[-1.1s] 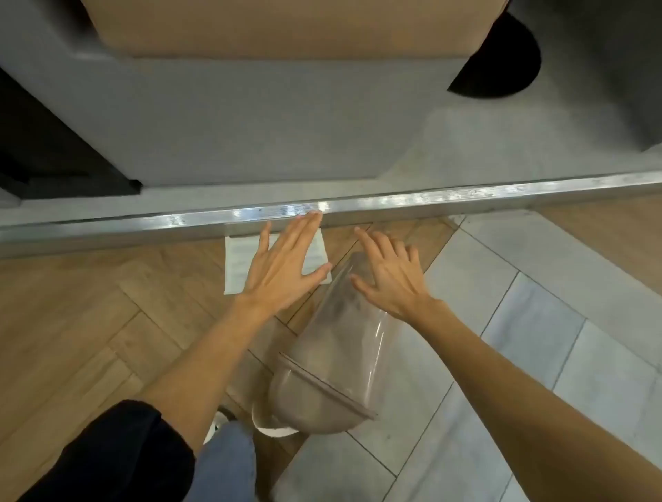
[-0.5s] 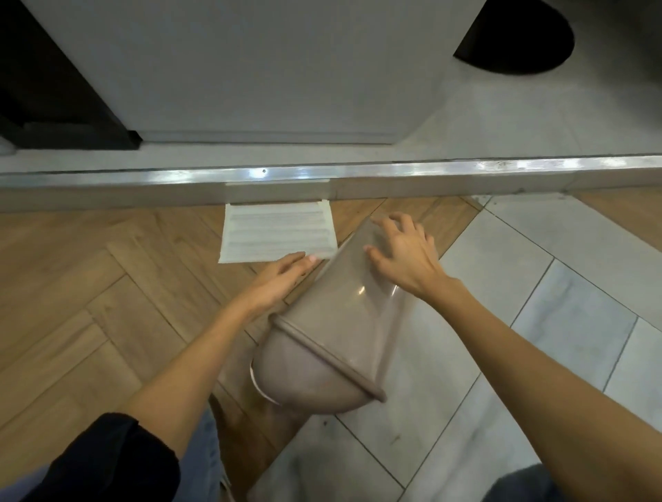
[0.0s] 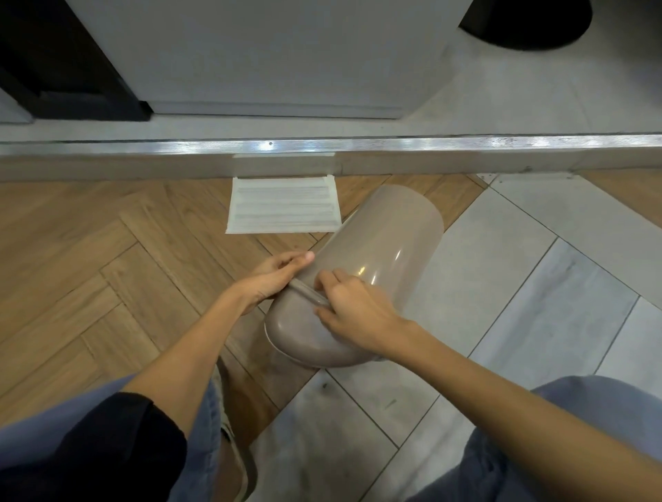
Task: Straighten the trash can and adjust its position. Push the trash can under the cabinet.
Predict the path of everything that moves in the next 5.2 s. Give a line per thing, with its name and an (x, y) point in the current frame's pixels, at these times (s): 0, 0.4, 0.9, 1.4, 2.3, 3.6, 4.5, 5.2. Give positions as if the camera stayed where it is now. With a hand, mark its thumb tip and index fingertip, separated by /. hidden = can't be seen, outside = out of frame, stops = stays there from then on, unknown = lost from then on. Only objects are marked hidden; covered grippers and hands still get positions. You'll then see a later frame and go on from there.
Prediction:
beige trash can with white swing lid: (354, 277) (357, 269) (345, 250) (329, 213) (295, 240) (267, 141) (259, 137) (243, 104)
left hand: (318, 253)/(317, 259) (295, 235)/(310, 257) (252, 218)/(289, 236) (238, 151)/(284, 180) (202, 203)/(226, 211) (195, 104)/(232, 134) (190, 92)/(215, 120) (179, 85)/(188, 94)
right hand: (317, 305)/(320, 286) (323, 278)/(324, 267) (354, 215)/(356, 208) (395, 177)/(390, 180) (371, 187)/(386, 162) (320, 83)/(338, 78) (309, 76)/(331, 73) (303, 69)/(333, 63)

